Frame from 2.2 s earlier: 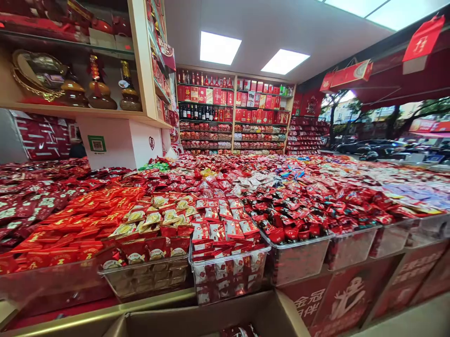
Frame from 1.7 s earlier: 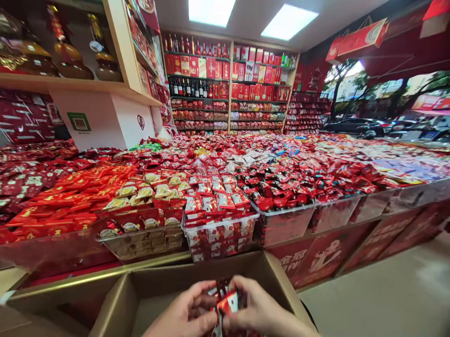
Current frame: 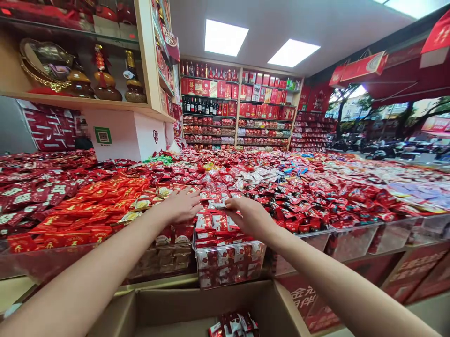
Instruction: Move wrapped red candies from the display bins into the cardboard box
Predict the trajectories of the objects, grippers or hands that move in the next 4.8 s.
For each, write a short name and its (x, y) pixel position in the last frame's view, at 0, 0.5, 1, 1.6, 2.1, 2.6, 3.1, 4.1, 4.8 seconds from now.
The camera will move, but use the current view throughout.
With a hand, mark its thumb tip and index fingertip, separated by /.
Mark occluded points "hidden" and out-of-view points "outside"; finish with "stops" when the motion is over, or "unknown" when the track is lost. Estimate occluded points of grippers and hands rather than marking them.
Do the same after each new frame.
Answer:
red and white wrapped candy: (224, 205) (200, 200) hidden hidden hidden hidden hidden hidden hidden
left hand: (203, 209)/(203, 204) (195, 207)/(199, 203) (204, 208)/(200, 204) (207, 207)/(211, 198) (208, 208)/(207, 201) (208, 210)/(208, 200) (211, 210)/(212, 200) (214, 211)/(212, 199) (212, 224)/(212, 219)
right hand: (228, 212)/(227, 210) (208, 207)/(204, 206) (216, 206)/(215, 205) (217, 204)/(217, 202) (220, 204)/(217, 204) (218, 208)/(216, 205) (223, 201)/(220, 199) (223, 200)/(221, 202) (228, 211)/(224, 213)

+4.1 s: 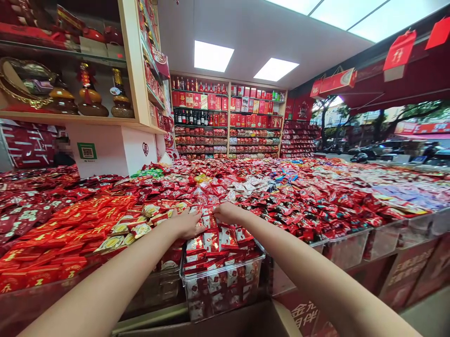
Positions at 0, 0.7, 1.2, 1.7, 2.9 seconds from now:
left hand: (206, 229)/(204, 216) (204, 245)/(203, 239) unknown
right hand: (215, 216)/(213, 218) (220, 229)/(216, 232) unknown

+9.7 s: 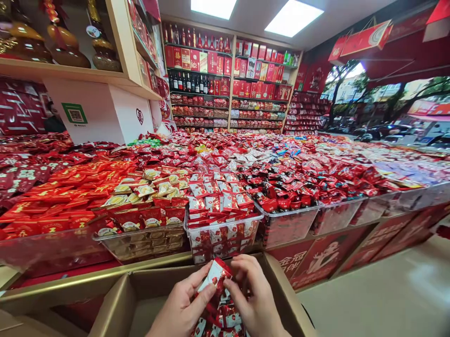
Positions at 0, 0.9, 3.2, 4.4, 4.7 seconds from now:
red and white wrapped candy: hidden hidden (203, 303) (208, 287) (203, 291)
left hand: (214, 284)/(218, 258) (175, 254)/(178, 247) (203, 288)/(207, 293) (204, 283)/(204, 256) (200, 280)/(205, 265)
right hand: (228, 284)/(229, 270) (206, 172)/(204, 169) (210, 283)/(215, 297) (216, 270)/(222, 284) (209, 331)/(205, 290)

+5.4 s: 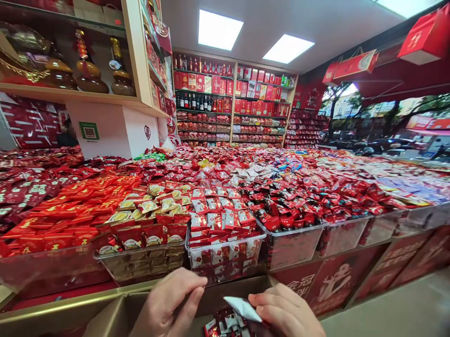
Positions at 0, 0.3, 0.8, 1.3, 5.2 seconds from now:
red and white wrapped candy: (243, 308) (256, 208) (241, 213) hidden hidden
open cardboard box: (207, 314) (207, 314) (207, 314) (207, 314) outside
left hand: (197, 291)/(209, 283) (235, 225)/(241, 214) (231, 219)/(233, 211) (232, 220)/(233, 210) (205, 287)/(202, 285)
right hand: (255, 324)/(250, 314) (266, 217)/(261, 215) (246, 218)/(247, 218) (250, 211)/(245, 216) outside

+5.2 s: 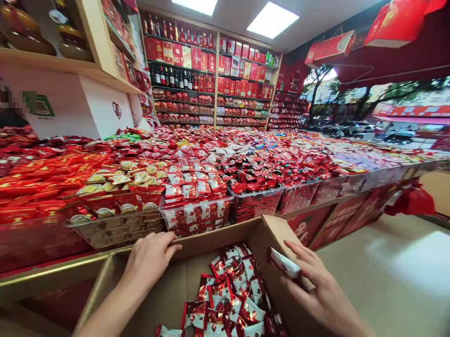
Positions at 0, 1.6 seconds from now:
red and white wrapped candy: (285, 264) (212, 204)
open cardboard box: (197, 286) (178, 250)
right hand: (285, 280)/(276, 266) (219, 203)/(213, 199)

